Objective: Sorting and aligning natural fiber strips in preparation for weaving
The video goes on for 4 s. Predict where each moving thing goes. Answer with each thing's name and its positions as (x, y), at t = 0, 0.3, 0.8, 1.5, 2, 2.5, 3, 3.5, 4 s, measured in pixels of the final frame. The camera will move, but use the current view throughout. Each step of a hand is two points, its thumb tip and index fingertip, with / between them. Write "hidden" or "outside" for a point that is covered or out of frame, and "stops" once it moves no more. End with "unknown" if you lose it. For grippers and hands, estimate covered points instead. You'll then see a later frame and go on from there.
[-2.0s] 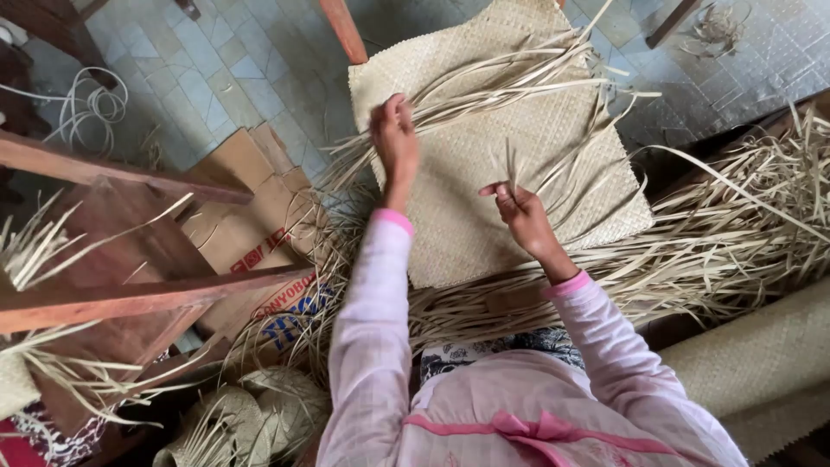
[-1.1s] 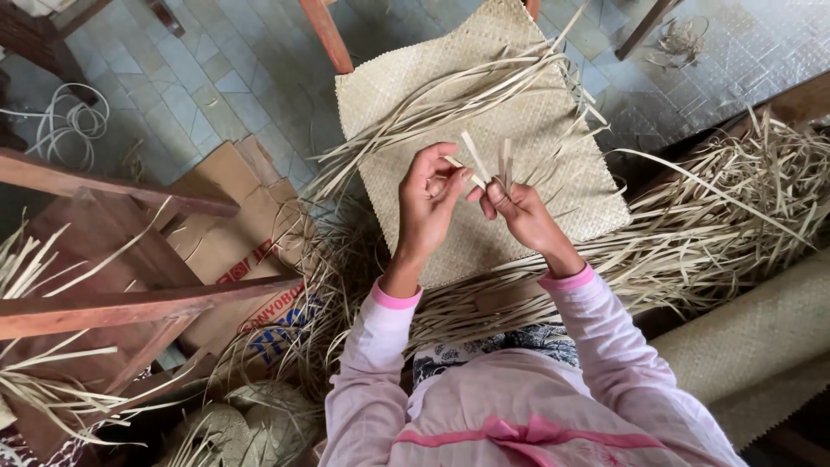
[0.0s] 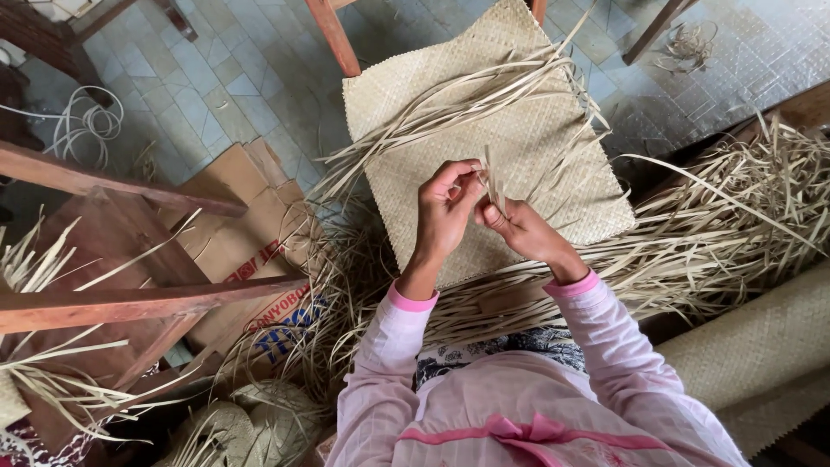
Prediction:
bundle of dried fiber strips: (506, 200) (558, 181) (559, 185) (555, 184) (561, 166) (552, 197) (545, 209) (542, 211) (556, 193)
left hand: (486, 180)/(484, 169) (426, 162)/(425, 156) (392, 142)/(382, 141) (389, 130)/(375, 134) (434, 140)/(437, 144) (411, 138)/(422, 108) (474, 160)/(477, 147) (491, 178)/(497, 162) (501, 198)/(505, 197)
right hand: (484, 208)/(484, 229) (529, 184)/(516, 197) (525, 193)/(513, 207) (532, 190)/(511, 201) (533, 165)/(506, 168) (516, 200)/(503, 211) (508, 214)/(503, 242) (508, 218)/(495, 240) (528, 198)/(501, 200)

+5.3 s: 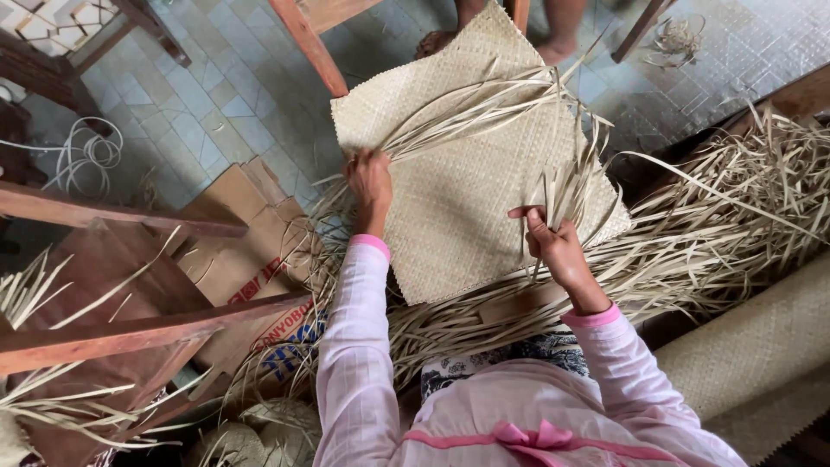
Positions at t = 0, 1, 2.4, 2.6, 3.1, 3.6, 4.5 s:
bundle of dried fiber strips: (563, 202) (526, 193) (538, 200) (528, 208) (520, 224) (515, 224) (537, 221)
left hand: (389, 154)/(384, 160) (506, 248)/(515, 240) (504, 211)/(505, 202) (487, 200)/(494, 196) (500, 217)/(497, 211) (492, 215)/(494, 210) (367, 182)/(359, 175)
right hand: (534, 209)/(513, 214) (492, 212)/(486, 221) (501, 205)/(501, 235) (500, 222)/(506, 251) (501, 240)/(500, 275) (494, 240)/(509, 272) (501, 240)/(499, 254)

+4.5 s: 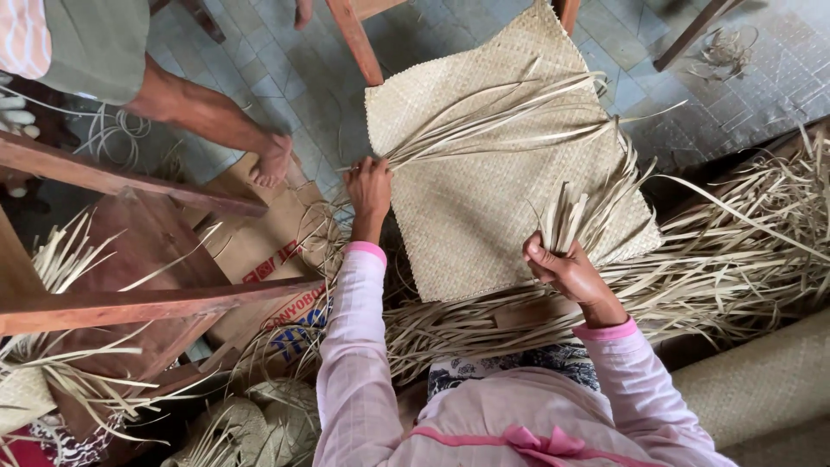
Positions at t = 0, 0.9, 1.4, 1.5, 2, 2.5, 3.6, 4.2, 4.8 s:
bundle of dried fiber strips: (568, 223) (575, 215) (526, 209) (522, 211) (544, 205) (549, 208) (557, 207) (551, 203) (540, 207)
left hand: (391, 172)/(383, 165) (413, 178)/(410, 181) (463, 230)/(471, 232) (459, 229)/(462, 236) (458, 198)/(448, 179) (486, 202)/(479, 184) (515, 202)/(517, 210) (449, 242)/(450, 243) (393, 208)/(380, 202)
right hand: (529, 239)/(525, 254) (539, 223)/(529, 240) (469, 231)/(479, 224) (472, 237)/(486, 236) (501, 216)/(502, 219) (506, 219)/(505, 218) (517, 219)/(504, 240) (507, 219)/(505, 220) (506, 219)/(512, 223)

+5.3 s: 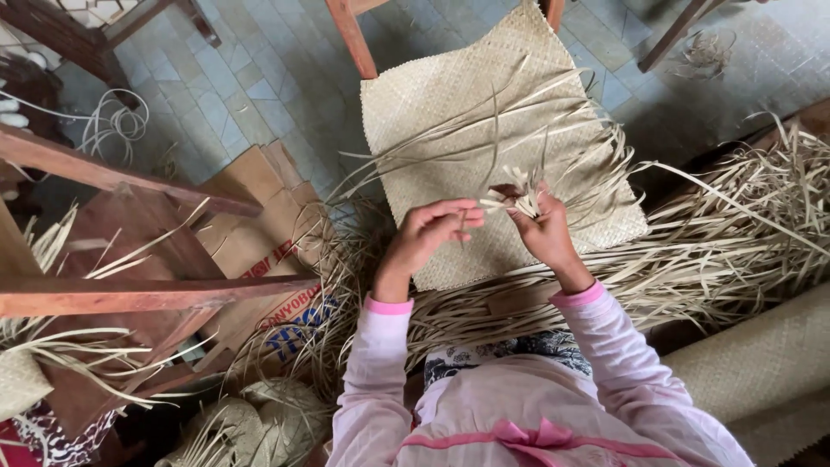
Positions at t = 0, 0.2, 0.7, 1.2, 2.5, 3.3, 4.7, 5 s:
bundle of dried fiber strips: (539, 195) (550, 189) (555, 187) (545, 199) (582, 190) (565, 190) (555, 191) (640, 197)
left hand: (462, 215)/(477, 201) (487, 209)/(487, 197) (500, 206)/(498, 190) (510, 203)/(503, 209) (412, 156)/(408, 156) (379, 165)/(338, 146) (498, 193)/(506, 168) (396, 152)/(393, 142)
right hand: (498, 204)/(498, 191) (505, 198)/(504, 196) (500, 202)/(504, 198) (510, 204)/(503, 231) (539, 199)/(526, 207) (519, 203)/(517, 229) (519, 212)/(518, 241) (601, 198)/(589, 204)

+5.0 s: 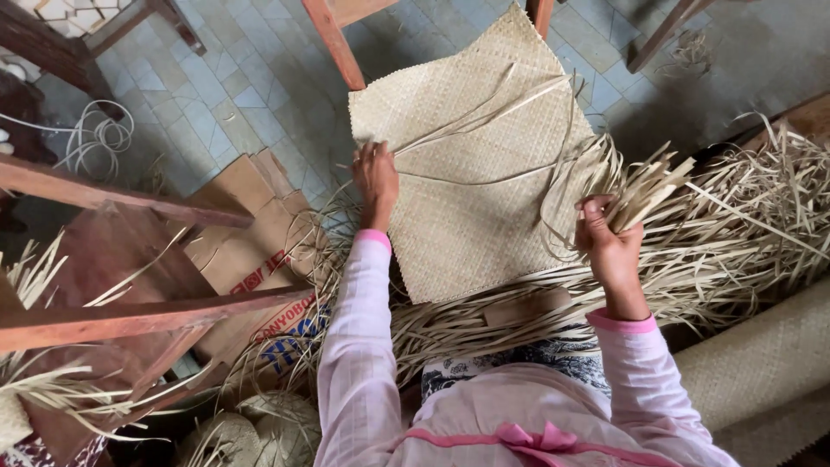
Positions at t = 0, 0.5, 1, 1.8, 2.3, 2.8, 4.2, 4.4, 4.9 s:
bundle of dried fiber strips: (633, 200) (635, 204) (646, 202) (575, 199) (592, 186) (602, 179) (563, 208) (566, 200) (676, 237)
left hand: (391, 154)/(387, 145) (454, 155)/(452, 151) (448, 195)/(453, 188) (459, 191)/(463, 186) (488, 222)/(482, 217) (510, 245)/(513, 231) (517, 192)/(522, 191) (529, 219)/(517, 154) (548, 267)/(565, 221)
right hand: (594, 201)/(582, 207) (592, 205)/(580, 210) (610, 196)/(594, 201) (524, 214)/(527, 210) (553, 199)/(541, 216) (579, 181)/(547, 174) (520, 231)/(515, 266) (521, 219)/(528, 234) (657, 233)/(606, 264)

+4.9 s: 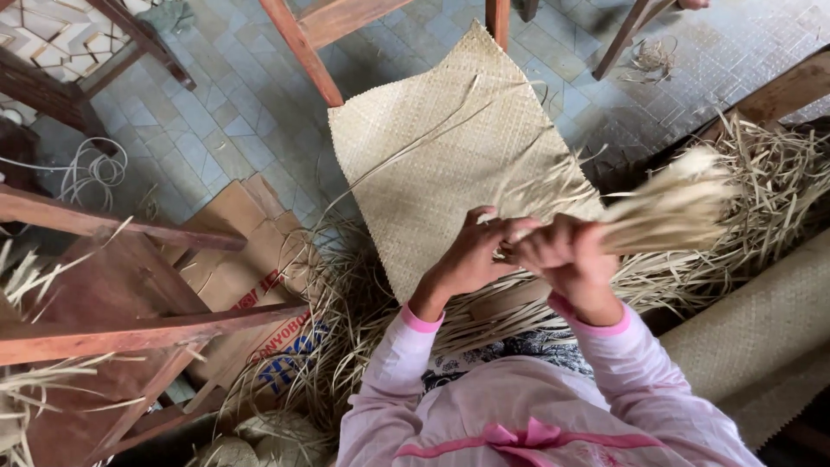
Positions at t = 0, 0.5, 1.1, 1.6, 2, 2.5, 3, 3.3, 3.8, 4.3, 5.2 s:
bundle of dried fiber strips: (635, 221) (531, 221) (561, 210) (589, 240) (569, 241) (542, 243) (513, 239) (512, 230) (549, 221) (540, 228) (547, 218)
single dried fiber strip: (396, 154) (396, 154) (396, 154) (405, 151) (413, 123) (435, 138) (486, 200) (493, 191) (427, 186) (405, 138) (408, 145)
single dried fiber strip: (449, 128) (449, 128) (449, 128) (439, 136) (429, 110) (449, 127) (506, 187) (515, 181) (496, 185) (514, 200) (624, 160)
left hand: (525, 263)/(534, 216) (298, 234)/(300, 217) (476, 227)/(472, 232) (400, 174)/(399, 161) (404, 133)/(405, 132) (421, 125)/(420, 138) (473, 207)/(476, 203) (486, 194)/(488, 194) (392, 195)/(399, 193) (444, 144)/(445, 127) (459, 249)/(457, 250)

